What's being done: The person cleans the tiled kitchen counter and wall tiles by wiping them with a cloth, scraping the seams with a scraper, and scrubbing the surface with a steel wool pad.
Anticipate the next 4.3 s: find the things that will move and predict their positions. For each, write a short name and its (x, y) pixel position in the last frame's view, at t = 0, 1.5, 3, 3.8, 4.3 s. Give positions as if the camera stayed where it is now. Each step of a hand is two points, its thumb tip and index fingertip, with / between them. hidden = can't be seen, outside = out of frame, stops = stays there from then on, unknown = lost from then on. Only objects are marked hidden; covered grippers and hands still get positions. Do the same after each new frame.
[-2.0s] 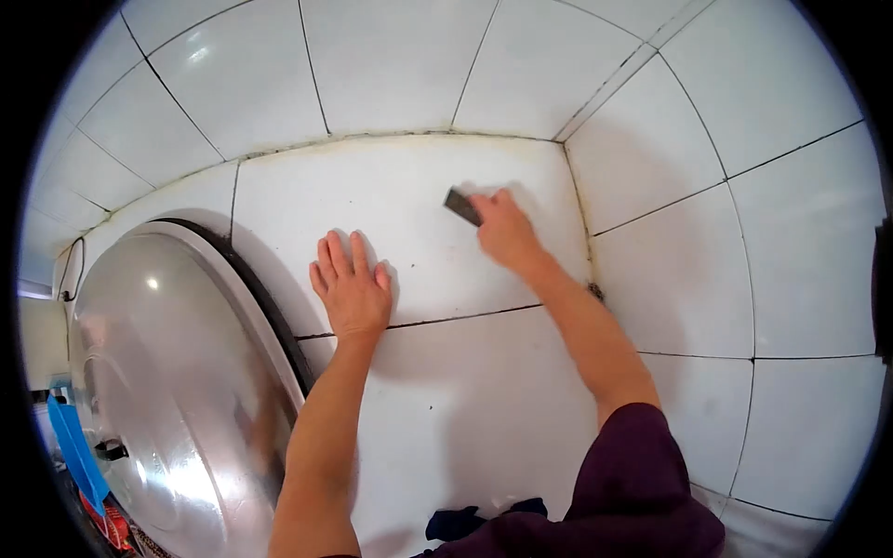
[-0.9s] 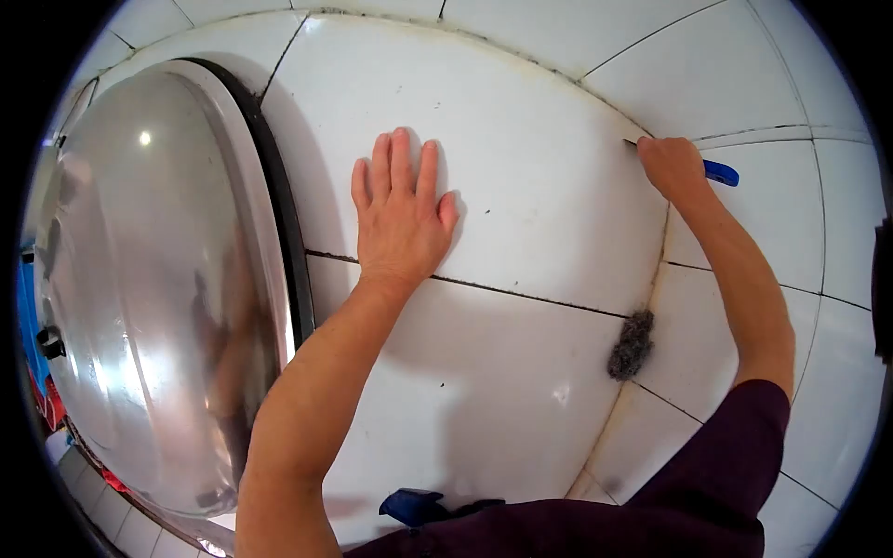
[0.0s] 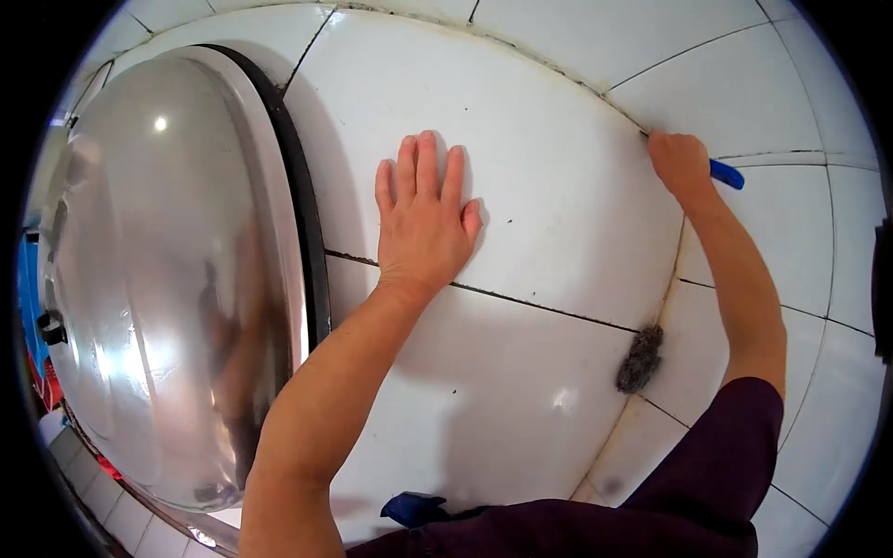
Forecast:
blue-handled metal scraper: (687, 158) (699, 185) (571, 327) stops
gray steel wool pad: (639, 359) (639, 359) (665, 278) (608, 103) (506, 16)
right hand: (660, 151)/(661, 154) (677, 171)/(678, 174) (644, 288)/(662, 266) (615, 133)/(611, 119) (532, 51)/(512, 18)

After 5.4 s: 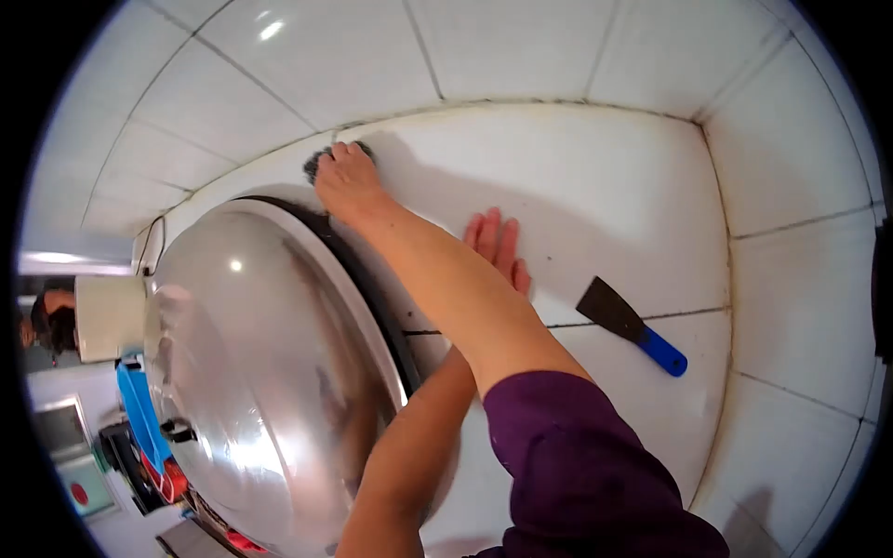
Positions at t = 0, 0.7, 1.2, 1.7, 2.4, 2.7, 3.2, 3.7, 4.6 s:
gray steel wool pad: (332, 162) (692, 133) (722, 212) (676, 293) (691, 133) (691, 130) (692, 132) (671, 126) (546, 112)
right hand: (344, 169)/(347, 168) (697, 156)/(696, 154) (732, 234)/(721, 216) (697, 291)/(686, 292) (665, 139)/(661, 135) (656, 138)/(652, 135) (661, 139)/(656, 132) (662, 135)/(660, 129) (535, 117)/(530, 110)

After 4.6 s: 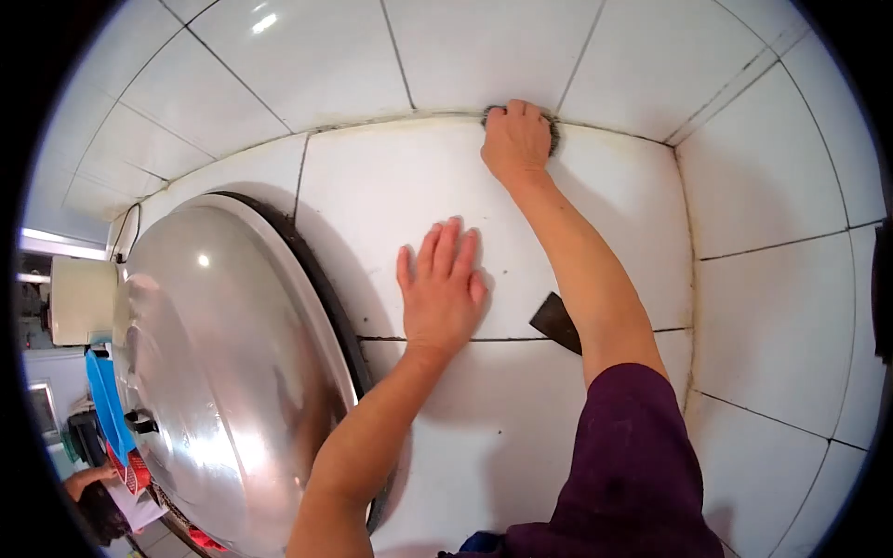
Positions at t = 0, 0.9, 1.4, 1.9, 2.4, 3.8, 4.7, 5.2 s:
gray steel wool pad: (519, 130) (561, 133) (366, 126) (290, 206) (437, 383) (566, 219) (670, 266) (676, 393)
left hand: (470, 278)/(470, 237) (470, 277)/(468, 236) (477, 277)/(463, 235) (480, 281)/(464, 238) (486, 489)/(497, 478) unknown
right hand: (507, 134)/(503, 127) (576, 146)/(570, 139) (383, 131)/(380, 131) (312, 201)/(296, 202) (458, 375)/(442, 385) (578, 243)/(575, 241) (679, 279)/(676, 273) (682, 377)/(683, 359)

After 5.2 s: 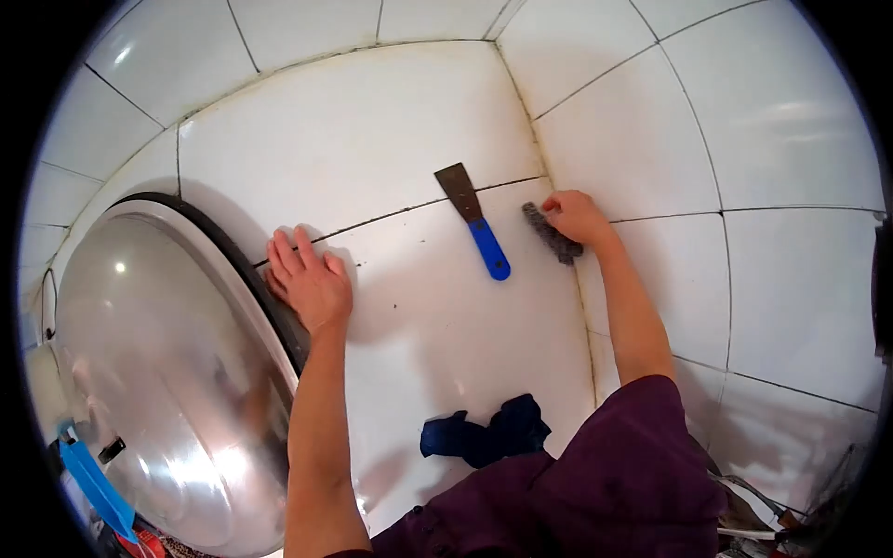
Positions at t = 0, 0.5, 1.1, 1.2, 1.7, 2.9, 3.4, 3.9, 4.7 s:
blue-handled metal scraper: (474, 220) (471, 201) (505, 91) (503, 85) (492, 66) (483, 54) (479, 44) (472, 42) (466, 51)
gray steel wool pad: (553, 232) (544, 252) stops
left hand: (322, 254)/(298, 230) (321, 257)/(297, 231) (323, 260)/(298, 230) (322, 260)/(298, 232) (398, 182)/(386, 161) stops
right hand: (551, 214)/(547, 200) (468, 200)/(462, 168) (497, 91)/(486, 81) (497, 85)/(489, 81) (487, 64)/(486, 65) (482, 51)/(471, 54) (480, 45)/(462, 46) (471, 45)/(462, 49) (465, 48)/(456, 52)

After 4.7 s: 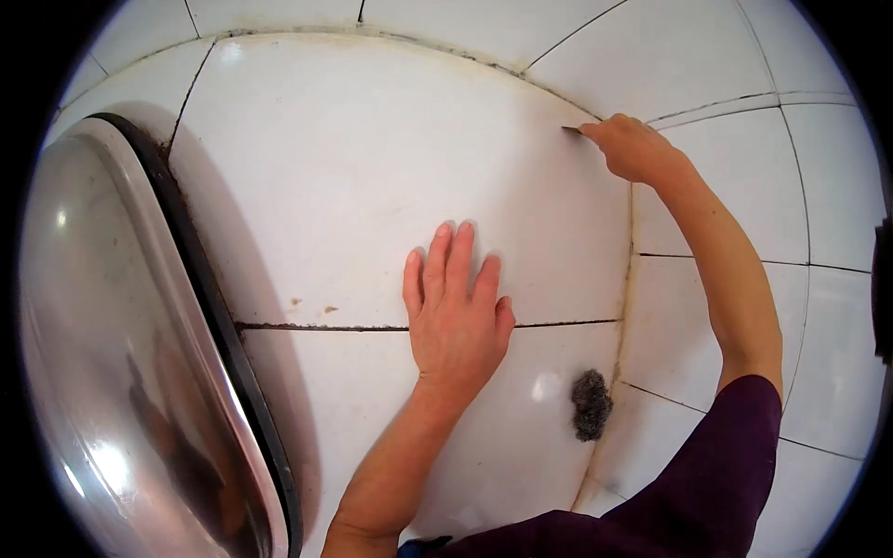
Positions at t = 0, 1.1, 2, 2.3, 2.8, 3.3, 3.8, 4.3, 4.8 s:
blue-handled metal scraper: (608, 141) (596, 117) (624, 160) (621, 152) (605, 124) (587, 122) (596, 142) (516, 400) (516, 400)
gray steel wool pad: (590, 405) (590, 405) (590, 405) (590, 405) (590, 405) (590, 405) (590, 405) (591, 421) (618, 380)
right hand: (620, 142)/(604, 139) (602, 125)/(588, 122) (631, 156)/(617, 151) (628, 152)/(615, 148) (617, 132)/(589, 117) (600, 125)/(572, 117) (593, 145)/(582, 135) (600, 386)/(617, 361) (634, 353)/(631, 367)

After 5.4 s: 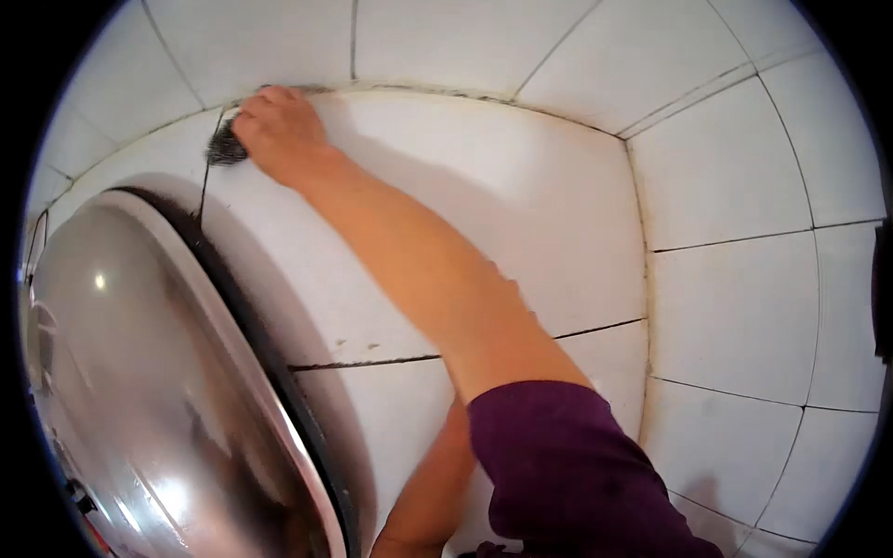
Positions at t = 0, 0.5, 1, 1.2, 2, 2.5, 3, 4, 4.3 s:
gray steel wool pad: (233, 139) (616, 146) (636, 255) (646, 335) (633, 293) (638, 414) (634, 405) (590, 324) (719, 198)
left hand: (522, 316)/(504, 281) (519, 318)/(514, 287) (524, 313)/(513, 287) (520, 312)/(509, 286) (523, 308)/(513, 284) (526, 296)/(513, 273) (541, 300)/(533, 270) (571, 318)/(559, 279) (677, 198)/(682, 170)
right hand: (259, 134)/(250, 132) (627, 154)/(621, 146) (647, 261)/(643, 253) (658, 318)/(651, 307) (645, 298)/(641, 289) (565, 409)/(577, 383) (628, 397)/(644, 381) (610, 372)/(634, 347) (612, 370)/(636, 343)

